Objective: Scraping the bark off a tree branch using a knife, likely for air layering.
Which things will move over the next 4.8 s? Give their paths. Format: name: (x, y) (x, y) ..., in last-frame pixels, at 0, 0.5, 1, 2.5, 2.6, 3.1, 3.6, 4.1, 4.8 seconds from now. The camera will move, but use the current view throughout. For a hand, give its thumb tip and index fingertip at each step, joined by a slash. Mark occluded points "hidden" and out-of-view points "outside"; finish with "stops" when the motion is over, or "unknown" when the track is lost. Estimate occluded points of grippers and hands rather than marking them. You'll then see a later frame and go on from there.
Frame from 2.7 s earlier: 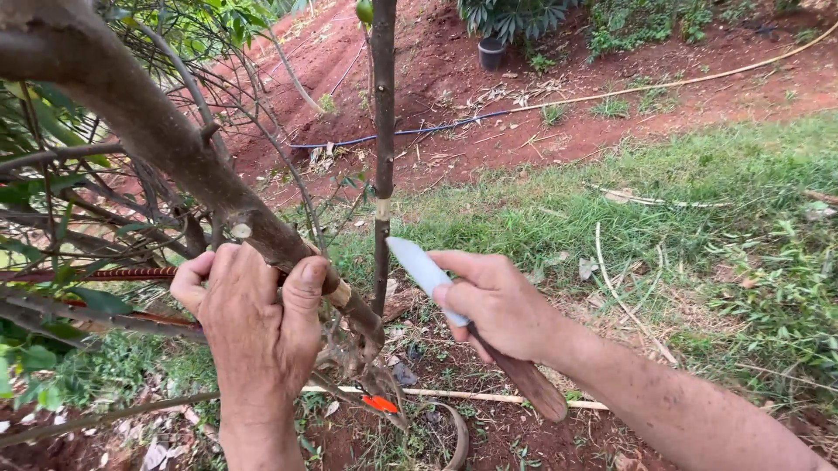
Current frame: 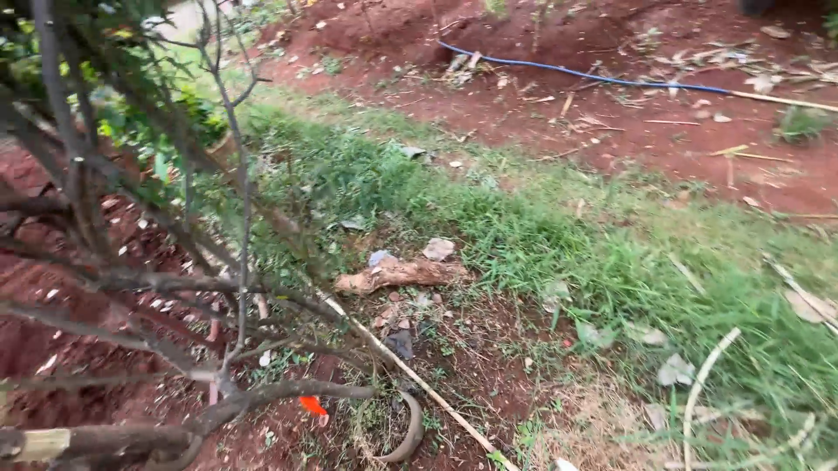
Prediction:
wooden-handled knife: hidden hidden (474, 353) (228, 399) (225, 376) (220, 399) (246, 444) (252, 443) (232, 400)

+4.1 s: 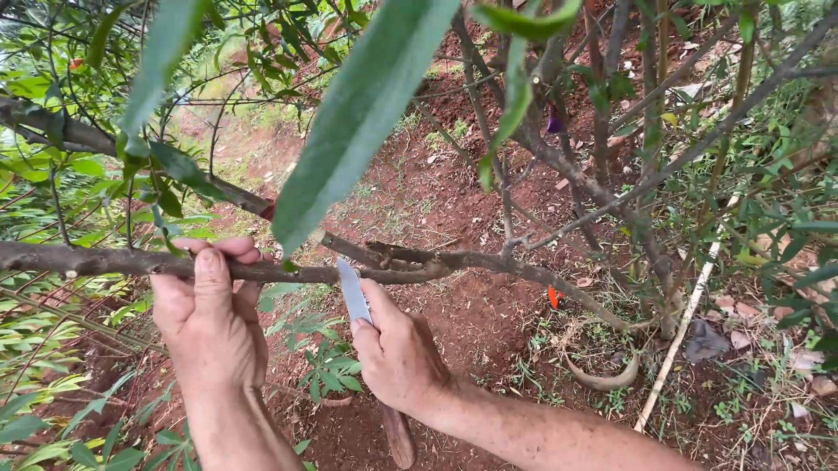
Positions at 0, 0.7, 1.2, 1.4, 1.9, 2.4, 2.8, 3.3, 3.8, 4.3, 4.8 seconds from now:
wooden-handled knife: (375, 360) (392, 333) (416, 299) (408, 298) (412, 306) (389, 334) (389, 340) (382, 340) (375, 349) (377, 292) (379, 228)
left hand: (208, 250)/(201, 246) (210, 250)/(206, 251) (213, 252)/(208, 254) (210, 254)/(211, 254) (216, 252)/(214, 251) (212, 250)/(210, 249) (213, 252)/(207, 250) (210, 251)/(211, 250) (210, 258)/(210, 254) (243, 311)/(228, 288) (385, 273)/(396, 263)
right hand: (361, 325)/(357, 284) (371, 299)/(345, 261) (374, 280)/(358, 285) (374, 285)/(343, 282) (379, 291)/(349, 281) (371, 299)/(363, 253) (376, 300)/(368, 261) (369, 306)/(365, 258) (364, 311)/(357, 269) (434, 262)/(418, 263) (364, 270)/(362, 261)

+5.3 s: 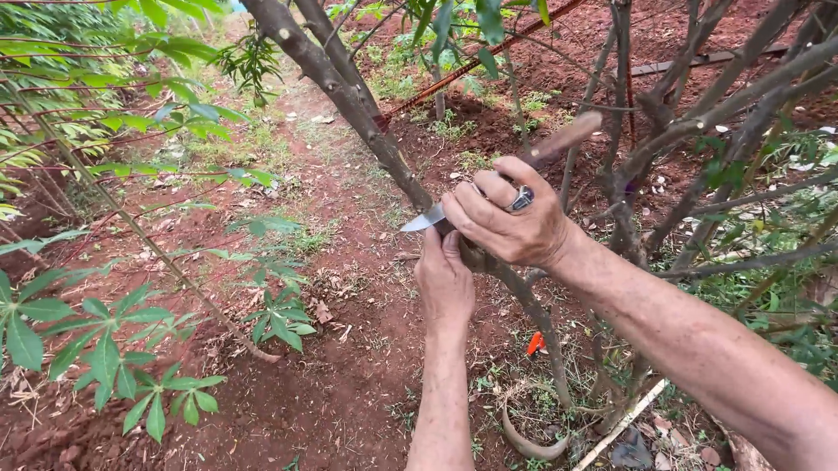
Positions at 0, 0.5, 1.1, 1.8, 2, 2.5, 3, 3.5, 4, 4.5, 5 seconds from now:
wooden-handled knife: (495, 178) (502, 204) (493, 184) (496, 184) (497, 180) (531, 214) (528, 212) (499, 195) (507, 270) (483, 281) (482, 284)
left hand: (451, 234)/(461, 235) (448, 232)/(455, 238) (451, 232)/(460, 237) (451, 235)/(460, 238) (453, 235)/(463, 239) (450, 228)/(460, 221) (431, 228)/(448, 214) (433, 234)/(451, 218) stops
right hand: (452, 210)/(448, 204) (456, 229)/(453, 224) (455, 208)/(452, 201) (458, 211)/(451, 206) (457, 201)/(449, 199) (492, 207)/(469, 186) (463, 198)/(442, 191) (455, 195)/(437, 188) (460, 226)/(454, 215) (448, 232)/(448, 216) (453, 234)/(449, 217)

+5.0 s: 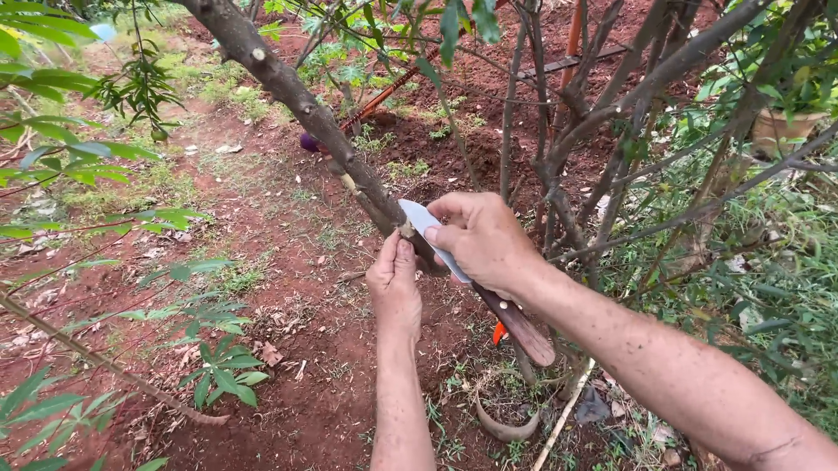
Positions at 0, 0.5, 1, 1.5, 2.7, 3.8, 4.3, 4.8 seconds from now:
wooden-handled knife: (469, 280) (450, 326) (353, 307) (370, 269) (349, 239) (363, 238) (371, 258) (403, 259)
left hand: (405, 242)/(413, 225) (438, 327)/(482, 329) (355, 296)/(365, 275) (369, 266)/(391, 267) (356, 226)/(354, 268) (362, 235)/(365, 268) (370, 234)/(386, 239) (389, 245)/(415, 248)
right hand: (432, 237)/(423, 221) (442, 285)/(441, 280) (427, 226)/(412, 214) (422, 240)/(404, 250) (408, 242)/(394, 249) (409, 243)/(396, 252) (412, 242)/(397, 246) (416, 238)/(403, 248)

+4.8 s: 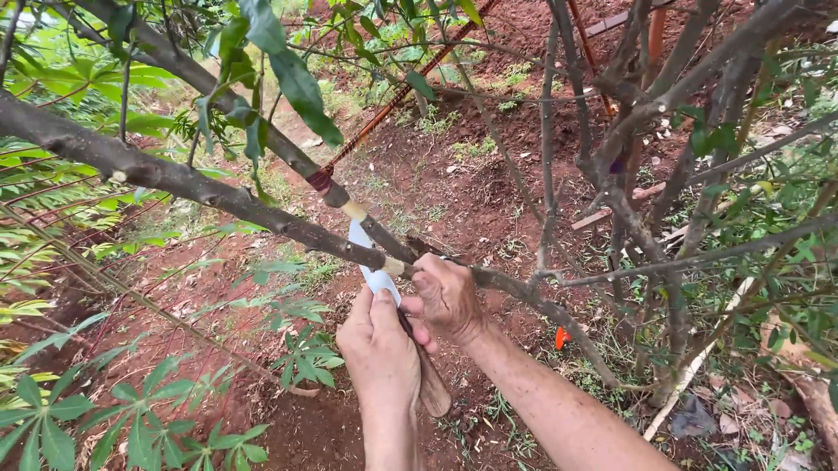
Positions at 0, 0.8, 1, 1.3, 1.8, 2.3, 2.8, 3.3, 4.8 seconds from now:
wooden-handled knife: (395, 313) (418, 316) (413, 317) (415, 321) (445, 417) (486, 343) (468, 363) (450, 362) (444, 354)
left hand: (381, 297)/(408, 300) (399, 300)/(418, 291) (395, 301)/(413, 292) (397, 304)/(418, 302) (437, 392)/(466, 413) (465, 346)/(407, 293) (377, 270)/(392, 280) (275, 215)/(268, 221) (248, 230)/(282, 212)
right hand: (417, 283)/(415, 284) (433, 276)/(432, 293) (412, 285)/(417, 287) (414, 297)/(421, 287) (474, 351)/(439, 347) (475, 323)/(468, 327) (455, 316)/(454, 338) (431, 311)/(433, 335) (424, 302)/(422, 324)

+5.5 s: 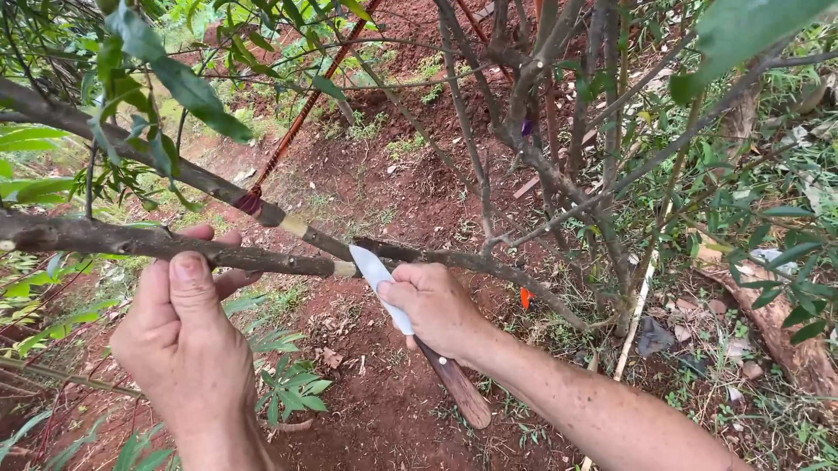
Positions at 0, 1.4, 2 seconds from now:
wooden-handled knife: (412, 334) (420, 304) (410, 328)
right hand: (383, 289)/(392, 312) (380, 271)/(387, 293) (379, 285)/(382, 306)

